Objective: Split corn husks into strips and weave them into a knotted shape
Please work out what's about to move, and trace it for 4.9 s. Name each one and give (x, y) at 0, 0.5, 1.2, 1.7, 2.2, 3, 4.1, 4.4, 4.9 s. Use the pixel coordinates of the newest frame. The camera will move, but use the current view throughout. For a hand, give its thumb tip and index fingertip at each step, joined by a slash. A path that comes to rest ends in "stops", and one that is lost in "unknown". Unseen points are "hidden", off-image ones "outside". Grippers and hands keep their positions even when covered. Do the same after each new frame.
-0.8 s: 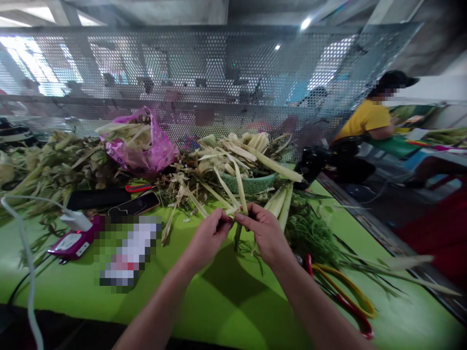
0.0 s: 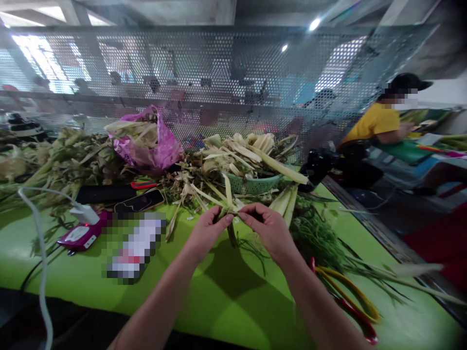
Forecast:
knotted corn husk strips: (231, 210) (233, 210) (242, 213) (237, 211) (237, 211) (239, 213) (245, 226) (236, 214) (228, 212)
left hand: (235, 215)/(235, 213) (233, 215)/(234, 219) (244, 221)/(245, 221) (241, 222)/(239, 231) (246, 222)/(243, 227) (240, 219)/(241, 222) (244, 232)/(244, 235) (238, 219)/(237, 223) (225, 210)/(226, 213)
right hand: (240, 213)/(240, 213) (245, 210)/(244, 214) (245, 211)/(246, 210) (242, 213)/(239, 210) (243, 211)/(241, 209) (250, 209)/(248, 207) (276, 198)/(272, 193) (268, 197)/(261, 190) (237, 216)/(238, 218)

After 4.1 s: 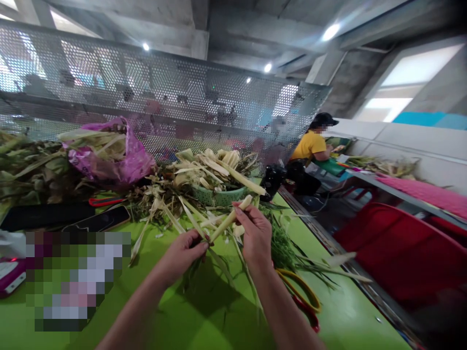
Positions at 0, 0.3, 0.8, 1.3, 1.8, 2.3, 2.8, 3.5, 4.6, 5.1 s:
knotted corn husk strips: (211, 238) (203, 227) (195, 225) (200, 227) (192, 224) (188, 222) (184, 225) (190, 224) (195, 227) (195, 230)
left hand: (210, 244)/(210, 247) (204, 232)/(204, 236) (192, 224)/(194, 227) (199, 228)/(202, 233) (194, 225)/(196, 224) (191, 222)/(192, 223) (191, 225)/(191, 223) (192, 224)/(190, 225) (198, 230)/(199, 230) (197, 239)/(202, 237)
right hand: (237, 210)/(234, 204) (230, 209)/(226, 202) (204, 229)/(205, 231) (208, 224)/(207, 225) (204, 226)/(204, 226) (204, 232)/(197, 227) (187, 252)/(182, 254) (203, 229)/(204, 226) (202, 230)/(204, 230) (202, 232)/(198, 227)

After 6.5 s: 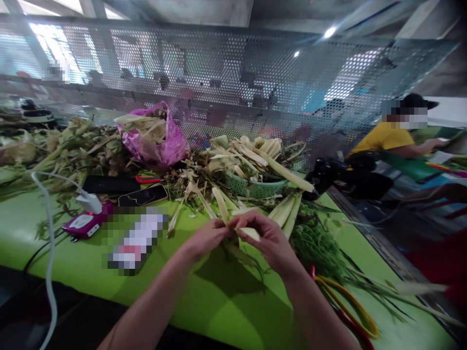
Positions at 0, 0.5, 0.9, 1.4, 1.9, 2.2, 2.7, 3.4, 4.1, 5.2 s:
knotted corn husk strips: (230, 225) (230, 226) (234, 218) (238, 217) (232, 217) (233, 217) (232, 219) (237, 219) (238, 211) (239, 211)
left hand: (235, 232)/(238, 235) (230, 236)/(232, 237) (233, 234)/(231, 233) (233, 224)/(230, 221) (235, 225)/(231, 221) (235, 224)/(227, 218) (229, 225)/(227, 218) (231, 225)/(235, 222) (236, 218)/(232, 212) (238, 217)/(232, 224)
right hand: (240, 230)/(240, 229) (236, 231)/(231, 228) (237, 221)/(236, 222) (244, 214)/(242, 215) (241, 218)/(237, 218) (242, 220)/(240, 223) (241, 226)/(244, 233) (246, 218)/(242, 217) (238, 223)/(241, 201) (251, 217)/(248, 204)

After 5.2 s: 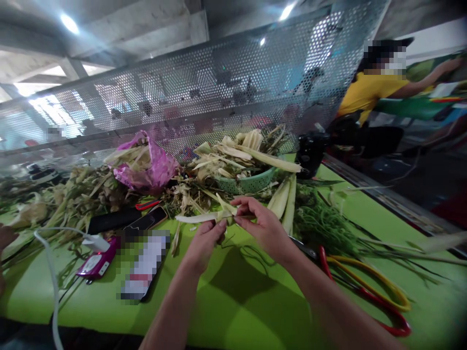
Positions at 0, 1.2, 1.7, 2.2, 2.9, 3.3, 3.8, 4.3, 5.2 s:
knotted corn husk strips: (226, 214) (233, 222) (224, 220) (226, 221) (234, 228) (222, 223) (224, 217) (225, 224) (232, 222)
left hand: (226, 220)/(225, 228) (229, 224)/(228, 236) (217, 214)/(220, 221) (219, 216)/(224, 224) (231, 225)/(232, 240) (216, 214)/(222, 225) (229, 224)/(229, 224) (252, 245)/(247, 255) (235, 224)/(237, 238)
right hand: (238, 217)/(233, 204) (243, 206)/(245, 212) (235, 218)/(239, 225) (236, 215)/(236, 218) (238, 211)/(244, 217) (234, 224)/(240, 230) (234, 221)/(231, 211) (227, 221)/(228, 223) (236, 212)/(242, 215)

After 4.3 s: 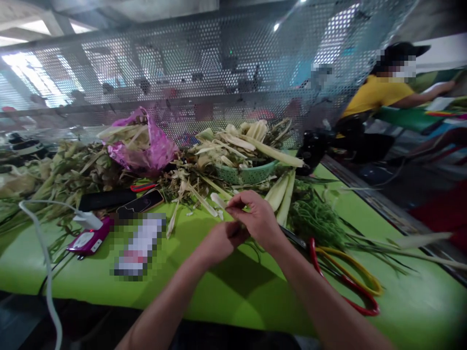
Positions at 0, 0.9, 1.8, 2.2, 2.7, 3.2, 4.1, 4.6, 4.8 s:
knotted corn husk strips: (225, 211) (233, 209) (228, 206) (223, 200) (224, 202) (221, 201) (230, 205) (230, 207) (232, 210)
left hand: (250, 233)/(244, 242) (237, 211)/(237, 225) (224, 204)/(225, 211) (217, 201)/(220, 202) (224, 206)/(225, 202) (219, 204)/(217, 200) (227, 206)/(225, 215) (237, 216)/(238, 216) (241, 220)/(244, 218)
right hand: (228, 208)/(229, 210) (239, 199)/(244, 203) (236, 202)/(241, 205) (234, 206)/(237, 201) (229, 217)/(232, 222) (229, 221)/(231, 225) (236, 197)/(240, 208) (236, 203)/(234, 196) (234, 206)/(235, 207)

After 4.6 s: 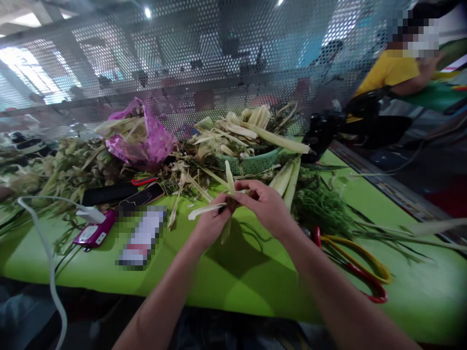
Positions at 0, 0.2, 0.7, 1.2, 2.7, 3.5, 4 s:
left hand: (238, 206)/(238, 206) (242, 209)/(246, 207) (230, 199)/(234, 202) (225, 196)/(227, 201) (225, 197)/(223, 202) (235, 205)/(234, 208) (235, 205)/(233, 205)
right hand: (237, 192)/(235, 185) (234, 196)/(236, 196) (236, 191)/(233, 186) (238, 193)/(239, 195) (229, 195)/(229, 195) (236, 193)/(235, 189) (232, 195)/(233, 193)

